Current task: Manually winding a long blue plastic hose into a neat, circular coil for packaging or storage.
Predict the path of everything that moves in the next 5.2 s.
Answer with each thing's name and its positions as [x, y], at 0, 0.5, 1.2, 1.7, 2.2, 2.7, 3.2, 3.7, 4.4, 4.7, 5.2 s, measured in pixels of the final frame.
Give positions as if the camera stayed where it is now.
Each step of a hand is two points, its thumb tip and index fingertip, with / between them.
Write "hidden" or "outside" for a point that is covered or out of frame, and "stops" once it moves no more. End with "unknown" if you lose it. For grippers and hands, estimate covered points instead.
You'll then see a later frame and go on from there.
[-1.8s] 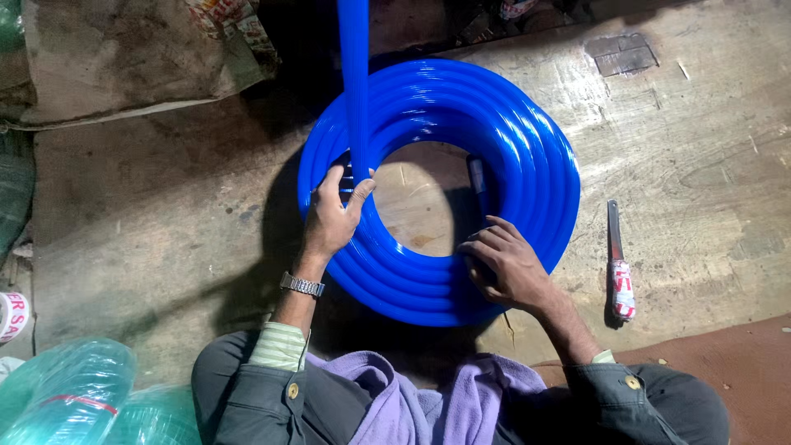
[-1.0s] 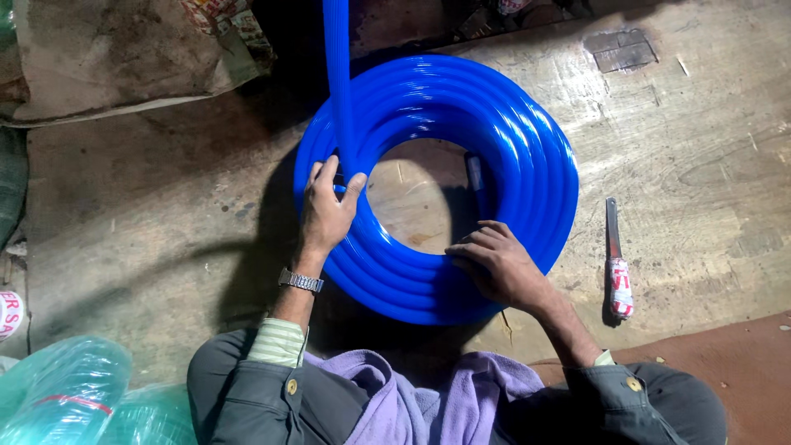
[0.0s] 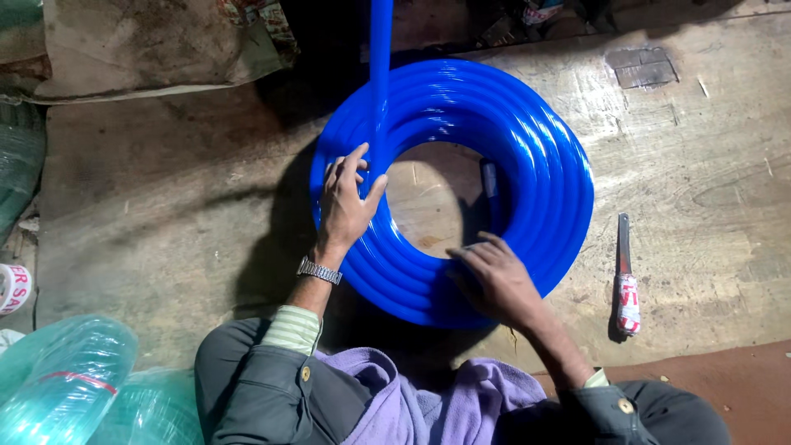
blue plastic hose: [452, 194] [447, 196] [441, 199] [442, 200] [433, 203] [431, 203] [432, 201] stops
left hand: [383, 178]/[365, 145] [377, 183]/[369, 157] [375, 184]/[375, 161] [375, 187]/[375, 166] [372, 187]/[377, 163] [370, 185]/[373, 160] [371, 182]/[377, 161] [372, 183]/[377, 160] [370, 184]/[376, 163] [373, 185]/[379, 163] [355, 165]/[366, 145]
right hand: [450, 273]/[450, 258] [454, 269]/[454, 259] [373, 222]/[376, 204] [413, 135]/[408, 111] outside outside [627, 60]/[652, 37] [614, 100]/[641, 70] [552, 146]/[588, 138] [546, 150]/[584, 150] [554, 173]/[592, 168]

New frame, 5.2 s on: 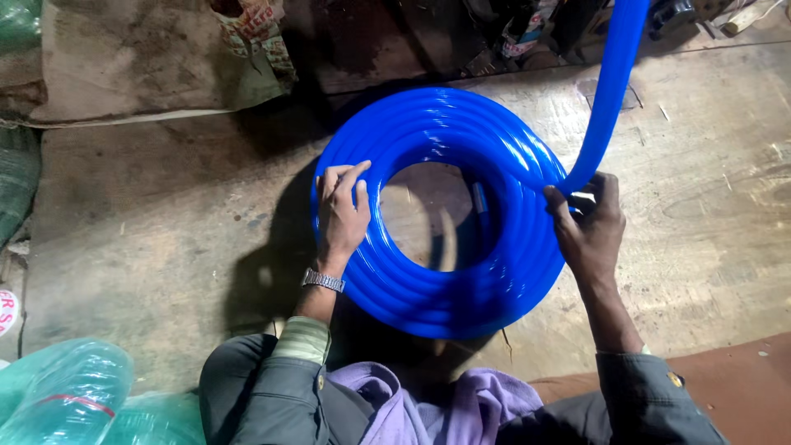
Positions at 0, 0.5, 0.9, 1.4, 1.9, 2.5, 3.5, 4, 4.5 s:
blue plastic hose: [440, 213] [444, 212] [448, 214] [451, 215] [451, 214] [454, 216] [464, 217] [453, 210] [452, 210]
left hand: [360, 182]/[370, 163] [399, 166]/[409, 156] [391, 165]/[402, 156] [412, 240]/[391, 240] [406, 237]/[383, 241] [501, 82]/[479, 60] [378, 214]/[401, 199] [410, 215]/[416, 217] [406, 219]/[416, 191]
right hand: [546, 185]/[580, 181] [547, 198]/[578, 190] [555, 202]/[580, 195] [564, 200]/[585, 195] [564, 203]/[585, 200] [560, 216]/[579, 211] [537, 222]/[537, 209] [516, 221]/[529, 207] [510, 228]/[534, 209]

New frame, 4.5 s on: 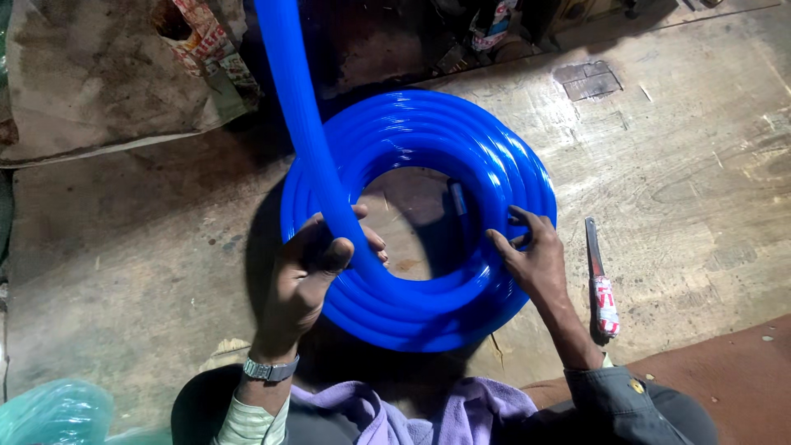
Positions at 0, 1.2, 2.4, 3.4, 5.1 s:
blue plastic hose: [418, 220] [417, 219] [417, 217] [410, 220] [395, 227]
left hand: [352, 243]/[367, 209] [319, 220]/[335, 203] [331, 200]/[313, 192] [342, 208]/[315, 185] [335, 208]/[341, 184]
right hand: [487, 231]/[512, 208] [495, 224]/[513, 207] [424, 301]/[422, 277] [357, 294]/[363, 257] outside

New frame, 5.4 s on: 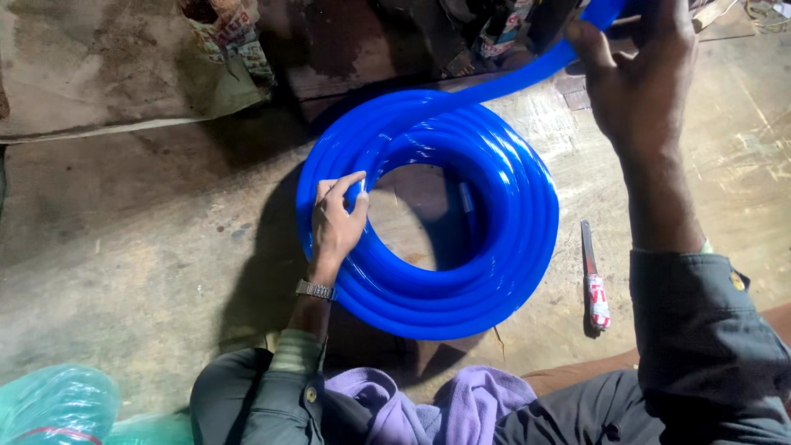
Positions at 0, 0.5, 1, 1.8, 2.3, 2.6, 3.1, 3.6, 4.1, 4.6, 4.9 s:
blue plastic hose: [426, 214] [426, 214] [424, 215] [426, 215] [427, 214] [426, 213] [426, 213] [425, 214] [433, 217] [440, 223] [476, 243]
left hand: [362, 195]/[364, 173] [364, 195]/[365, 173] [364, 195]/[363, 174] [365, 197]/[367, 174] [364, 194]/[366, 172] [364, 194]/[366, 171] [363, 189]/[362, 166] [361, 191]/[363, 168] [360, 186]/[357, 164] [498, 82]/[474, 18] [697, 30]/outside
right hand: [574, 21]/outside [556, 74]/[596, 52] [536, 102]/[573, 87] [534, 124]/[574, 114] [543, 141]/[576, 130] [542, 152]/[572, 139] [541, 167]/[569, 156] [536, 182]/[565, 174] [529, 207]/[558, 197] [531, 245]/[547, 226] [528, 247]/[542, 231]

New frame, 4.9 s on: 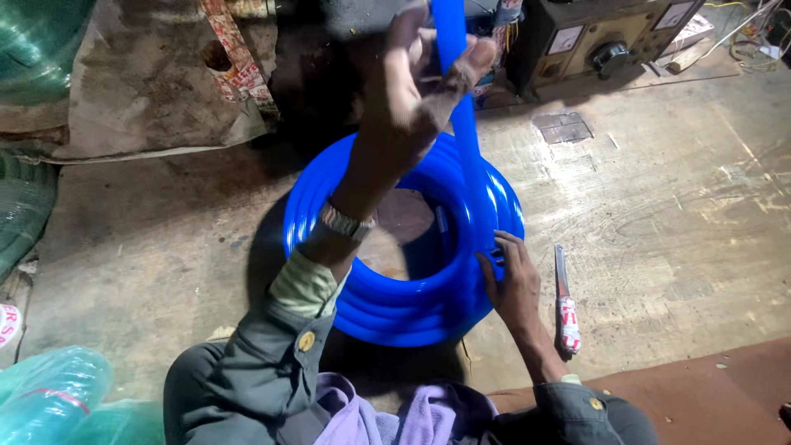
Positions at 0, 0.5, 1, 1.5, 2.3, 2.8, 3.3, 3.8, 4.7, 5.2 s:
blue plastic hose: [404, 237] [410, 236] [413, 236] [411, 238] [390, 245] [382, 246] [372, 249] [368, 245] [364, 232] [369, 231]
left hand: [480, 56]/[458, 16] [360, 143]/[401, 125] [420, 178]/[417, 229] [419, 213]/[406, 265] [374, 247]/[361, 285] [353, 257]/[344, 289] [326, 262]/[330, 294] [321, 259]/[333, 283] [290, 204]/[305, 201] [292, 195]/[306, 194]
right hand: [477, 255]/[491, 241] [491, 244]/[504, 223] [503, 230]/[501, 227] [479, 249]/[493, 232] [454, 280]/[470, 263] [432, 281]/[465, 258] [429, 291]/[463, 258] [425, 294]/[459, 262] [421, 292]/[457, 259] [420, 287]/[458, 258]

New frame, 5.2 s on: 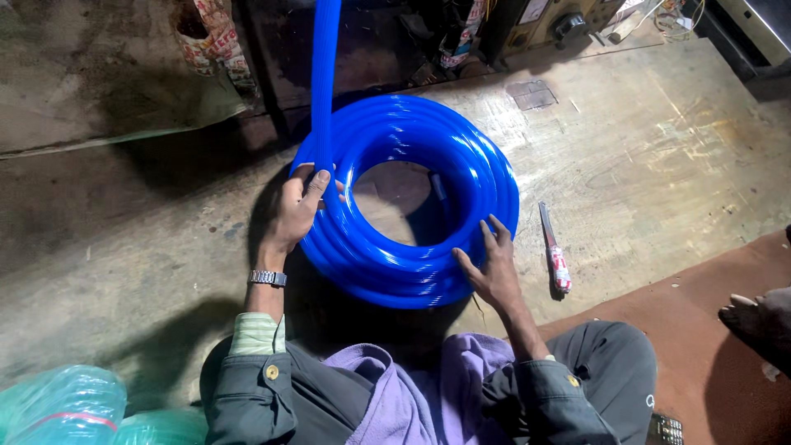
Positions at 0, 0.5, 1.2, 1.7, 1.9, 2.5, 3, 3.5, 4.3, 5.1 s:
left hand: [334, 170]/[337, 170] [333, 175]/[324, 175] [324, 179]/[310, 175] [335, 181]/[310, 166] [340, 190]/[314, 170] [334, 187]/[317, 169] [333, 183]/[318, 159] [328, 183]/[329, 162] [326, 185]/[332, 169] [329, 185]/[332, 169]
right hand: [451, 252]/[480, 221] [422, 282]/[410, 270] [399, 272]/[383, 259] [393, 267]/[380, 256] [393, 267]/[379, 257] [384, 263]/[382, 253] outside outside [499, 13]/outside [499, 56]/[507, 47]

